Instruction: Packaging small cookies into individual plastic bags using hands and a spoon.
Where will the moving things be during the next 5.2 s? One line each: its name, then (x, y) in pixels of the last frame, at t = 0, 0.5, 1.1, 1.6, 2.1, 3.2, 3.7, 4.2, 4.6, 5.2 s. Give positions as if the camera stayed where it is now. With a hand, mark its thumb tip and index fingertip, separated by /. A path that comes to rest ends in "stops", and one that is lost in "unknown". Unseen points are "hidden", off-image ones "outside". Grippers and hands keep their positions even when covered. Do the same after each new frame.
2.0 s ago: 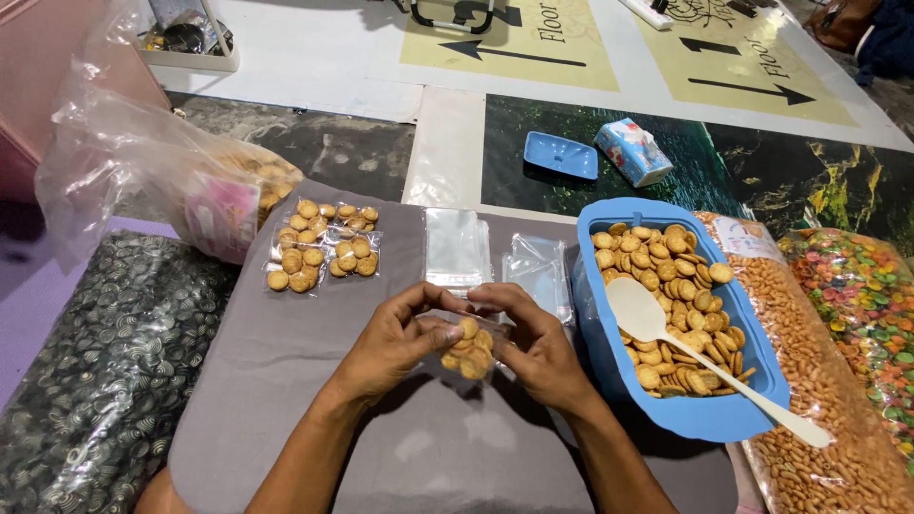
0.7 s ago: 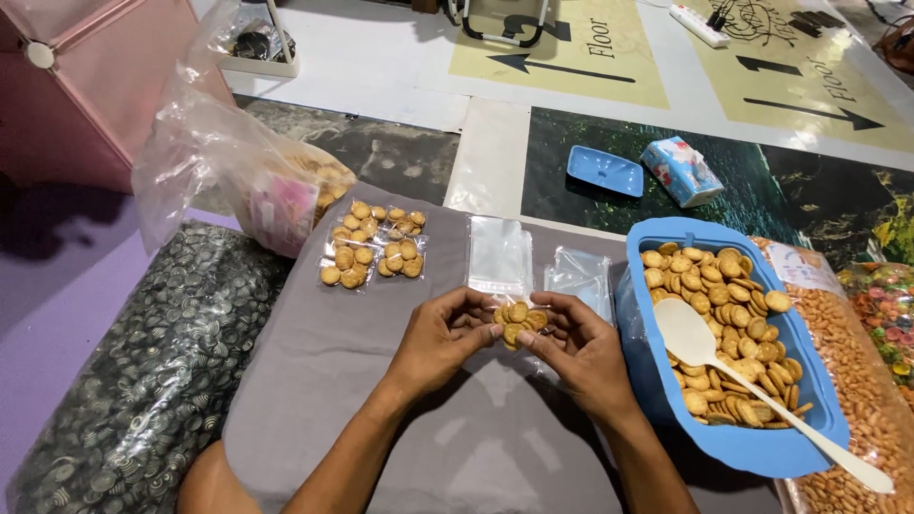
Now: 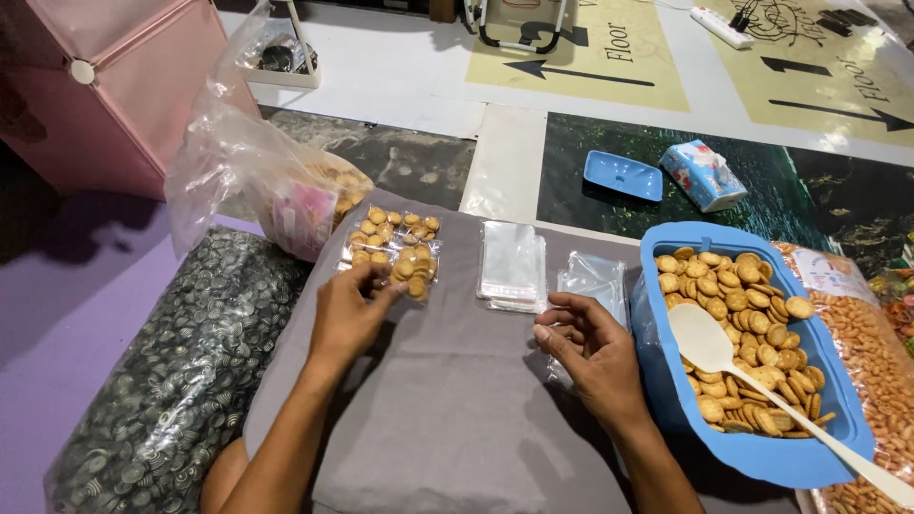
small clear plastic bag: (590, 297) (590, 297) (590, 297) (590, 297) (590, 297) (611, 327) (603, 337) (611, 333) (601, 392) (579, 396)
left hand: (404, 292)/(394, 276) (394, 284)/(373, 267) (392, 279)/(368, 281) (386, 270)/(373, 275) (542, 371)/(552, 339) (583, 378)/(573, 374) (575, 403)/(585, 365) (566, 382)/(576, 353) (528, 363)/(572, 341) (568, 368)/(573, 368)
right hand: (540, 337)/(547, 299) (540, 335)/(545, 301) (542, 335)/(543, 308) (568, 388)/(583, 348) (585, 401)/(595, 394) (593, 396)/(595, 371) (588, 400)/(591, 383) (587, 406)/(593, 396) (619, 386)/(625, 368) (627, 394)/(655, 361)

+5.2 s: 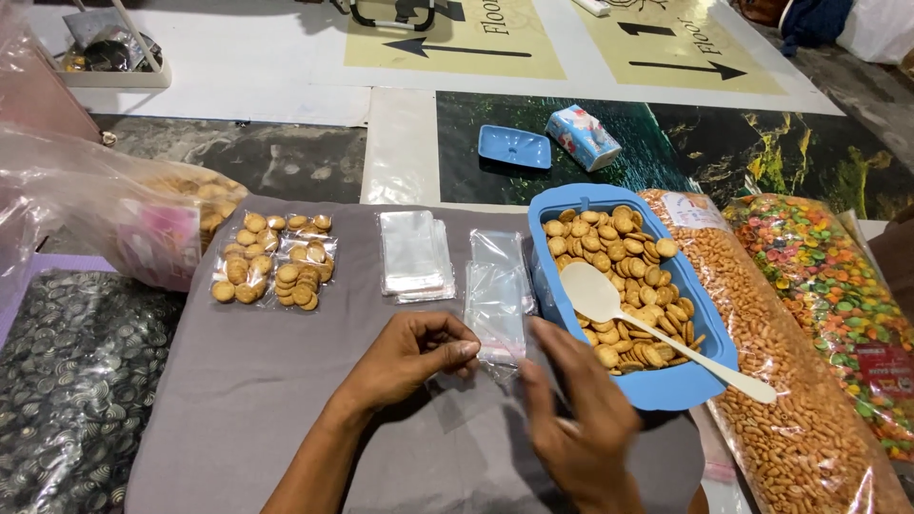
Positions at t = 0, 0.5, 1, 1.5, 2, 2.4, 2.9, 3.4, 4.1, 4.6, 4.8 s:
small clear plastic bag: (464, 385) (464, 383) (480, 365) (453, 351) (461, 345) (457, 348) (461, 354) (464, 358) (462, 355) (465, 358) (468, 359)
white plastic spoon: (650, 330) (650, 330) (660, 303) (674, 275) (646, 271) (642, 282) (642, 282) (676, 286) (678, 299) (706, 293) (708, 299)
left hand: (472, 352)/(478, 351) (476, 343)/(476, 349) (484, 356)/(465, 351) (463, 333)/(488, 325) (469, 339)/(477, 322) (474, 346)/(466, 289) (479, 352)/(478, 313) (478, 356)/(479, 304) (479, 349)/(480, 307) (480, 354)/(482, 308) (479, 356)/(485, 310)
right hand: (524, 366)/(542, 330) (750, 373)/(791, 363) (718, 346)/(733, 316) (677, 282)/(676, 272) (657, 281)/(646, 272) (648, 293)/(635, 281) (653, 293)/(637, 286) (699, 286)/(682, 279) (701, 301)/(680, 292) (744, 296)/(726, 284) (753, 302)/(731, 290)

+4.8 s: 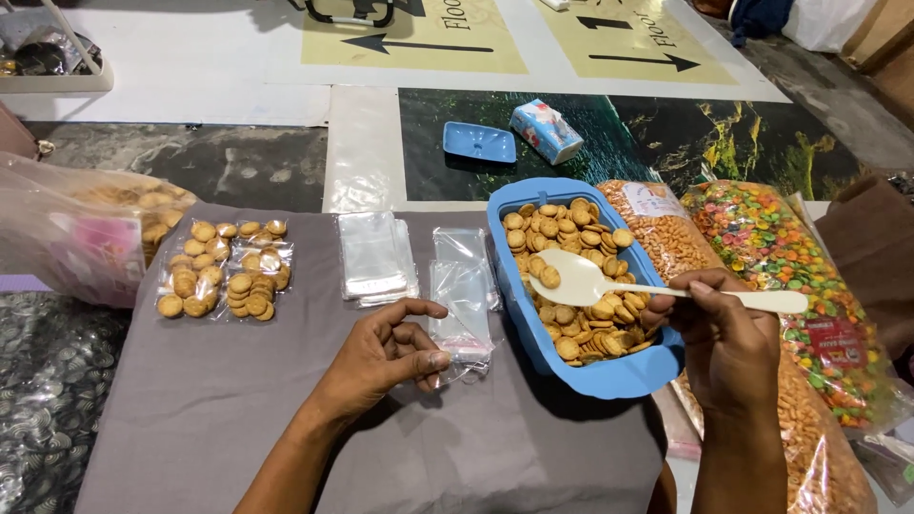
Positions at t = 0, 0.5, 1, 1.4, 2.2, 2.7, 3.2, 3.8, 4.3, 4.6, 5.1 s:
small clear plastic bag: (430, 364) (441, 366) (445, 382) (440, 391) (453, 386) (451, 374) (448, 371) (447, 371) (447, 370) (447, 375) (453, 396)
white plastic spoon: (663, 290) (617, 319) (601, 329) (586, 336) (601, 307) (702, 243) (646, 222) (636, 239) (638, 243) (649, 249) (601, 292)
pair of round cookies: (544, 271) (496, 322) (479, 348) (473, 364) (453, 381) (450, 369) (448, 368) (446, 367) (444, 367) (443, 372) (443, 394)
small round cookie: hidden hidden hidden hidden hidden hidden hidden (530, 252) (533, 250) (538, 250) (486, 326)
small round cookie: hidden hidden hidden hidden hidden hidden hidden hidden (534, 264) (543, 271) (499, 350)
left hand: (440, 361)/(445, 313) (444, 367)/(452, 322) (446, 382)/(462, 334) (448, 392)/(464, 343) (455, 397)/(471, 350) (453, 386)/(466, 335) (451, 385)/(464, 334) (452, 384)/(464, 334) (451, 384)/(463, 333) (453, 390)/(467, 337) (449, 420)/(477, 360)
right hand: (705, 291)/(685, 280) (661, 309)/(635, 303) (636, 320)/(611, 316) (615, 326)/(592, 327) (614, 313)/(591, 300) (717, 230)/(707, 233) (649, 215)/(645, 215) (646, 226)/(633, 230) (656, 229)/(639, 237) (678, 234)/(655, 240) (627, 273)/(602, 276)

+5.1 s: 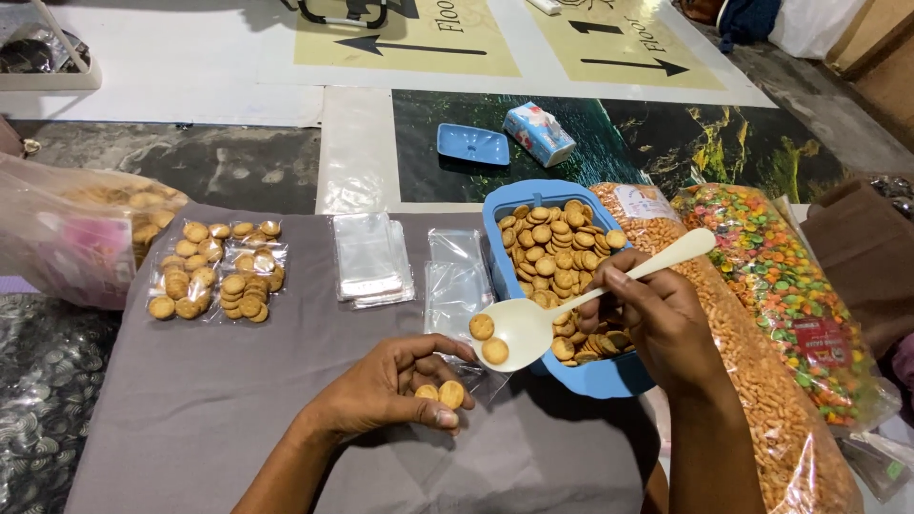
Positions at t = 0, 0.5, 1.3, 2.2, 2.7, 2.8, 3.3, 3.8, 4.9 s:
small clear plastic bag: (448, 397) (446, 399) (441, 408) (441, 396) (440, 404) (440, 402) (435, 393) (428, 404) (436, 400)
white plastic spoon: (594, 294) (580, 306) (541, 318) (596, 290) (563, 313) (567, 310) (583, 304) (535, 321) (570, 307)
pair of round cookies: (440, 394) (437, 394) (431, 394) (426, 389) (424, 394) (425, 394) (419, 386) hidden (423, 384)
small round cookie: (481, 327) (472, 349) (361, 464) stops
small round cookie: (494, 351) (488, 372) (447, 394) (487, 330) (463, 385) (459, 384) (447, 377) (447, 380) (473, 361)
right hand: (620, 276)/(595, 279) (600, 291)/(582, 300) (552, 302)/(541, 306) (620, 275)/(600, 273) (569, 306)/(556, 310) (573, 302)/(560, 305) (600, 297)/(583, 297) (549, 306)/(539, 304) (587, 292)/(577, 291)

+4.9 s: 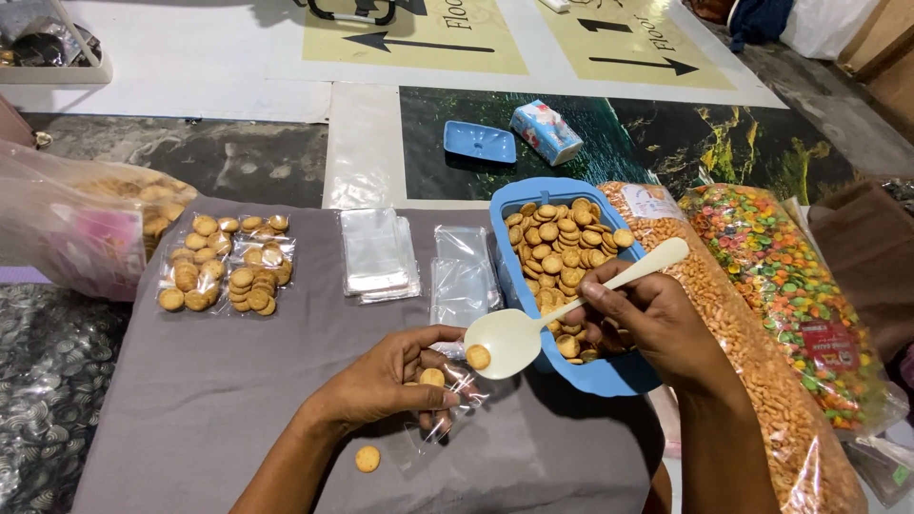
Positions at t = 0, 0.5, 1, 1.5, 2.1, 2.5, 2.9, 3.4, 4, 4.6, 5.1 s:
small clear plastic bag: (441, 395) (439, 397) (438, 399) (437, 388) (382, 381) (333, 463) (317, 461) (356, 441) (403, 426) (419, 371) (433, 378)
white plastic spoon: (577, 304) (571, 311) (555, 320) (581, 308) (545, 442) (469, 440) (468, 432) (574, 388) (562, 360) (679, 304) (731, 307)
pair of round cookies: (428, 380) (423, 382) (424, 386) (420, 382) (368, 380) (310, 477) hidden hidden hidden hidden hidden
small round cookie: (367, 458) (367, 458) (367, 458) (367, 458) (367, 458) (363, 456) (359, 455) (443, 396) (440, 381) (429, 358) hidden
small round cookie: (478, 357) (477, 370) (469, 380) (450, 381) (392, 377) (338, 461) (318, 450) (350, 440) (398, 419) hidden hidden
left hand: (449, 401)/(472, 340) (444, 407)/(474, 337) (450, 413)/(480, 340) (448, 416)/(474, 341) (399, 405)/(414, 323) (354, 484)/(358, 402) (339, 469)/(332, 389) (389, 459)/(391, 368) (436, 442)/(438, 351) (442, 397)/(438, 318) (459, 380)/(460, 353)
right hand: (595, 290)/(584, 288) (585, 299)/(573, 300) (568, 306)/(557, 314) (589, 307)/(577, 306) (555, 435)/(547, 440) (476, 439)/(468, 446) (486, 424)/(475, 427) (602, 386)/(584, 377) (577, 359)/(565, 355) (686, 307)/(691, 297) (744, 307)/(732, 299)

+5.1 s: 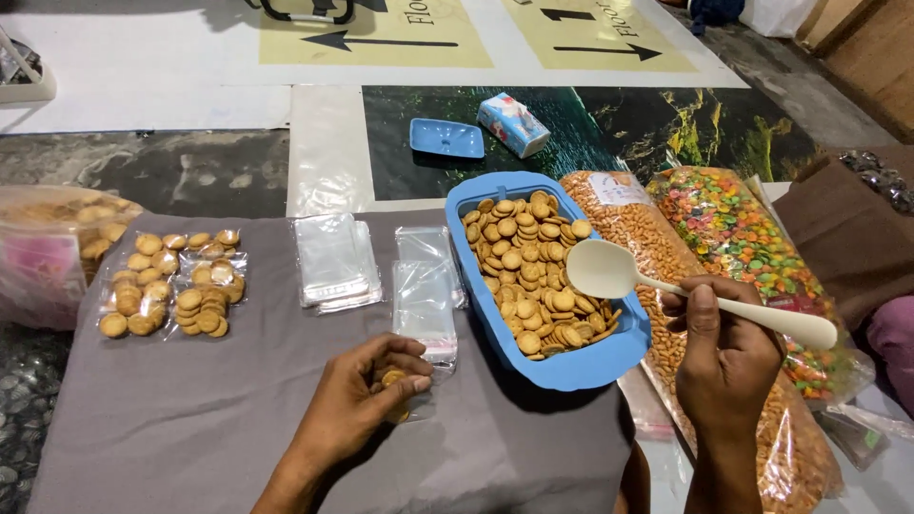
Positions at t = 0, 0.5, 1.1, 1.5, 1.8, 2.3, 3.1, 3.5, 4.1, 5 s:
small clear plastic bag: (398, 385) (407, 400) (400, 398) (412, 387) (412, 385) (403, 376) (412, 378) (421, 391) (425, 401) (406, 360)
white plastic spoon: (685, 293) (655, 294) (632, 290) (619, 273) (615, 272) (610, 273) (626, 267) (605, 280) (574, 303) (614, 280)
small round cookie: hidden (535, 298) (524, 298) (514, 288) (510, 289) (504, 290) (518, 275) (492, 306) (457, 379) (423, 343)
left hand: (424, 385)/(425, 357) (423, 407)/(438, 371) (421, 383)/(428, 343) (422, 401)/(429, 341) (422, 402)/(432, 347) (417, 394)/(418, 335) (418, 410)/(424, 342) (421, 429)/(436, 356) (423, 438)/(445, 366) (401, 366)/(412, 326)
right hand: (698, 292)/(686, 284) (666, 289)/(649, 287) (652, 282)/(633, 280) (633, 269)/(620, 268) (630, 263)/(617, 263) (620, 266)/(608, 269) (647, 257)/(628, 259) (630, 267)/(609, 267) (594, 299)/(573, 302) (641, 272)/(618, 269)

